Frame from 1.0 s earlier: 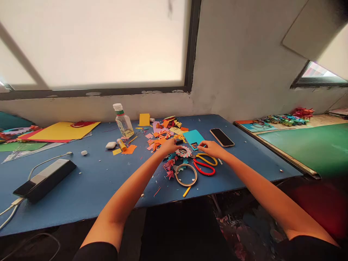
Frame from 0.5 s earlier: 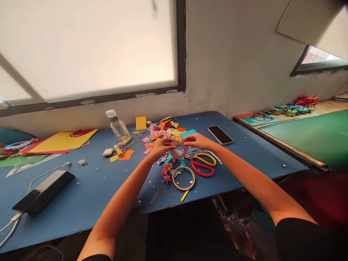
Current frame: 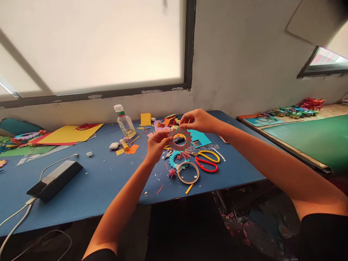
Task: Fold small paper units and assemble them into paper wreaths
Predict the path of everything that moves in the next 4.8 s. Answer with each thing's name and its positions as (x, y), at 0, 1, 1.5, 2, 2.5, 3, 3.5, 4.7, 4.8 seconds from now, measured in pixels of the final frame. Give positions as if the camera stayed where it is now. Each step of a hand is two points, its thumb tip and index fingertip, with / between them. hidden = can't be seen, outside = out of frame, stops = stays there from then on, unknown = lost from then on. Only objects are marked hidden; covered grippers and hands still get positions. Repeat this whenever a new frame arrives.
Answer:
pink and white paper wreath: (180, 138) (193, 100) (193, 106) (170, 113) (169, 116) (173, 116) stops
teal paper wreath: (177, 159) (177, 159) (177, 159) (177, 159) (177, 159) (177, 159) (174, 163) (177, 132) (176, 132)
pink folded paper flower: (172, 173) (172, 173) (172, 173) (172, 173) (172, 173) (172, 173) (172, 173) (177, 154) (177, 154)
left hand: (173, 138)/(170, 133) (171, 127)/(169, 125) (165, 121)/(165, 118) (170, 121)/(173, 119) (167, 122)/(168, 122) (178, 159)/(176, 153) (171, 160)/(171, 155) (170, 129)/(170, 125) (170, 129)/(168, 125)
right hand: (181, 128)/(180, 127) (195, 89)/(194, 90) (194, 98)/(193, 99) (169, 110)/(169, 110) (169, 115)/(168, 114) (185, 149)/(185, 152) (191, 144)/(192, 149) (176, 159)/(170, 154) (177, 159)/(172, 154)

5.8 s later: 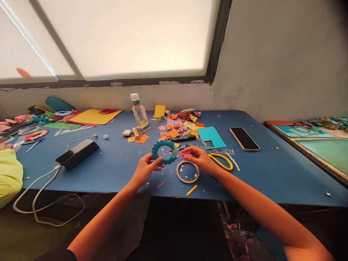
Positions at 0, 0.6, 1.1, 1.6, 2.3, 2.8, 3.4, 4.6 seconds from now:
teal paper wreath: (164, 152) (165, 159) (156, 167) (154, 169) (152, 164) (155, 166) (157, 166) (151, 165)
pink folded paper flower: (185, 153) (182, 157) (173, 167) (169, 166) (171, 166) (174, 167) (176, 167) (172, 162)
left hand: (164, 157)/(161, 159) (164, 164)/(160, 166) (154, 168)/(145, 161) (154, 169)/(153, 165) (169, 166)/(170, 166) (167, 168)/(169, 164) (168, 170)/(168, 160) (170, 165)/(172, 163)
right hand: (184, 158)/(182, 154) (183, 162)/(180, 156) (175, 171)/(170, 167) (170, 169)/(167, 165) (175, 168)/(169, 160) (167, 117)/(169, 115) (162, 116)/(162, 112) (180, 162)/(178, 161)

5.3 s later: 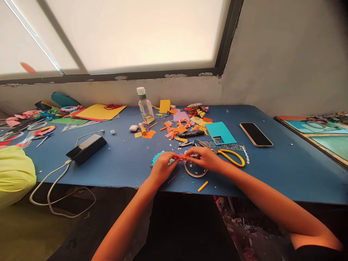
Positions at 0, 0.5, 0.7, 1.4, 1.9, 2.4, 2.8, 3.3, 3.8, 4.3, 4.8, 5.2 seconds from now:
teal paper wreath: (160, 161) (170, 167) (170, 168) (172, 169) (163, 162) (161, 161) (170, 161) (176, 168) (176, 163) (174, 164) (177, 167) (177, 167)
pink folded paper flower: (181, 157) (179, 156) (179, 157) (180, 158) (182, 161) (181, 161) (186, 163) (185, 164) (184, 172) (184, 170) (184, 163) (178, 165)
orange folded paper flower: (186, 157) (184, 156) (184, 155) (186, 157) (189, 162) (188, 160) (191, 164) (191, 167) (191, 176) (190, 175) (192, 166) (194, 164)
left hand: (178, 161)/(180, 158) (179, 159)/(179, 157) (178, 160)/(178, 158) (180, 161)/(179, 158) (181, 164)/(183, 158) (180, 165)/(181, 163) (180, 163)/(184, 162) (180, 163)/(185, 156) (179, 165)/(184, 157) (186, 173)/(185, 163) (189, 168)/(188, 162) (179, 162)/(178, 157)
right hand: (187, 160)/(185, 157) (185, 158)/(183, 154) (185, 158)/(182, 154) (190, 161)/(183, 147) (191, 157)/(187, 154) (190, 151)/(189, 149) (196, 145)/(194, 144) (195, 152)/(192, 151) (195, 145)/(194, 143) (192, 150)/(190, 148) (192, 173)/(189, 163) (194, 170)/(192, 163)

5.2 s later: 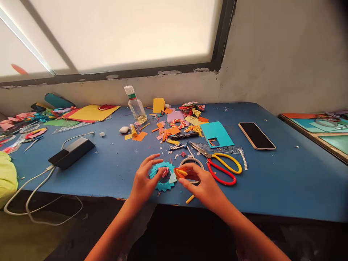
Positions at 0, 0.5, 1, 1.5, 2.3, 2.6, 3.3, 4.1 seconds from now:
orange folded paper flower: (181, 173) (164, 173) (173, 150) (178, 158) (178, 162) (179, 162) (177, 156) (177, 154)
thin white tape roll: (191, 170) (191, 170) (199, 162) (201, 173) (197, 178) (198, 178) (197, 178) (194, 178)
left hand: (165, 169)/(164, 163) (164, 173)/(166, 169) (173, 151)/(173, 147) (181, 160)/(179, 157) (179, 163)/(184, 160) (179, 163)/(185, 159) (178, 161)/(179, 156) (177, 161)/(179, 160)
right hand: (179, 180)/(179, 171) (189, 162)/(189, 156) (190, 150)/(186, 152) (186, 160)/(183, 164) (184, 163)/(183, 166) (185, 164)/(185, 166) (183, 163)/(183, 164) (183, 162)/(182, 164)

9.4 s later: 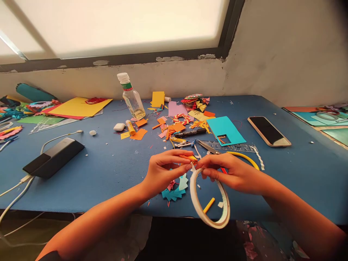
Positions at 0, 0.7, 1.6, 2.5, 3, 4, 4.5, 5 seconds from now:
orange folded paper flower: (192, 158) (190, 155) (186, 151) (189, 158) (182, 153) (179, 152) (179, 153) (176, 149)
thin white tape roll: (210, 197) (224, 180) (224, 181) (228, 195) (224, 187) (224, 180) (223, 176) (215, 175)
left hand: (191, 168)/(192, 162) (188, 165)/(192, 160) (185, 158)/(179, 138) (187, 164)/(188, 160) (176, 168)/(183, 167) (176, 167)/(183, 167) (180, 164)/(184, 163) (179, 154)/(182, 152)
right hand: (204, 174)/(196, 171) (203, 166)/(197, 168) (204, 169)/(190, 166) (207, 174)/(193, 178) (202, 171)/(190, 171) (199, 170)/(190, 166) (200, 170)/(187, 166) (203, 164)/(191, 162)

